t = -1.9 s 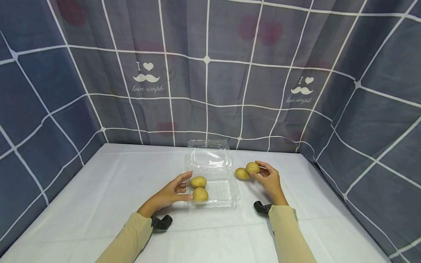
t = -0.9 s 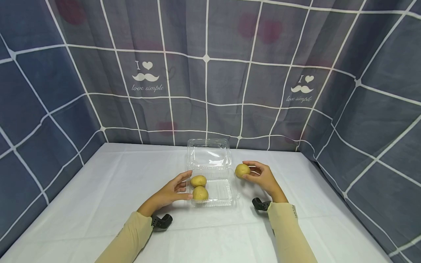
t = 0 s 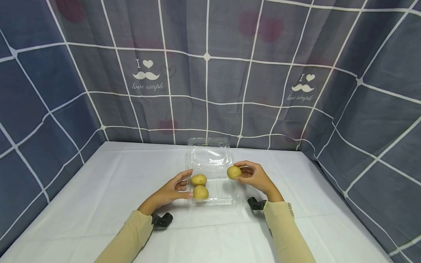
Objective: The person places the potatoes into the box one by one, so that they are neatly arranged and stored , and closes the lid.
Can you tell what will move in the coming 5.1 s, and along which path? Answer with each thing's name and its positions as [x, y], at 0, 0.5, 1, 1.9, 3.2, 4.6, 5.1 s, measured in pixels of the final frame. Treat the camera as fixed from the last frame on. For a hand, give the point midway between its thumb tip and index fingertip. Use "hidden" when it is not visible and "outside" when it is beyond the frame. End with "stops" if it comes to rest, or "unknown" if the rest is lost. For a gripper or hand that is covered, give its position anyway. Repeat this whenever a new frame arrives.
round yellow potato: [234, 172] [230, 177] [224, 180] [218, 188] [216, 192] stops
right hand: [234, 174] [229, 177] [224, 181] [216, 189] [215, 193] [218, 184] [222, 177]

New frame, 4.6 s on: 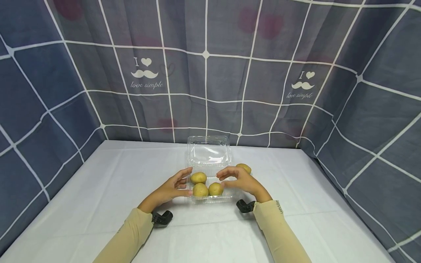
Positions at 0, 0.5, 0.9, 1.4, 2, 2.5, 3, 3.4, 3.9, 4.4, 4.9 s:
right hand: [218, 182] [222, 175] [225, 173] [233, 167] [245, 164] [249, 166] [247, 168] [244, 169] [244, 171] [245, 170] [247, 167]

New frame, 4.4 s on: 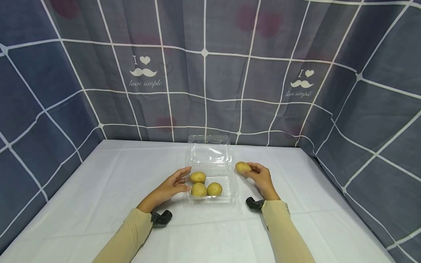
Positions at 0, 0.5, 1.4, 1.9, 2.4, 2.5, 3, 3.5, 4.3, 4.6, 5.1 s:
oval yellow potato: [243, 168] [244, 164] [238, 164] [233, 166] [228, 167] [228, 167] [224, 168] [219, 172] [217, 174] [216, 175] [216, 177]
right hand: [245, 169] [246, 166] [240, 165] [235, 167] [230, 168] [229, 168] [224, 170] [219, 173] [216, 174] [215, 175] [215, 177]

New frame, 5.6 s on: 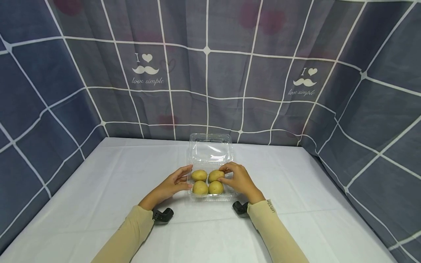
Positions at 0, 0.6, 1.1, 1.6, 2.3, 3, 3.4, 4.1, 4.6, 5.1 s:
right hand: [217, 177] [217, 176] [218, 175] [220, 173] [230, 162] [235, 165] stops

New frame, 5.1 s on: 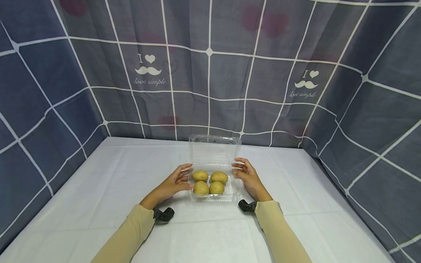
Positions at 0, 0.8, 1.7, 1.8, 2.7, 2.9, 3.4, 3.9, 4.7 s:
clear plastic box's hinged lid: [214, 150] [215, 153] [216, 157] [216, 158] [215, 166] [216, 167] [215, 172] [214, 177] [213, 180]
left hand: [190, 176] [189, 171] [188, 163] [187, 162] [188, 166] [189, 167] [189, 168] [191, 175] [192, 178]
right hand: [234, 168] [234, 168] [237, 164] [237, 164] [238, 165] [236, 165] [236, 169] [234, 176] [233, 179]

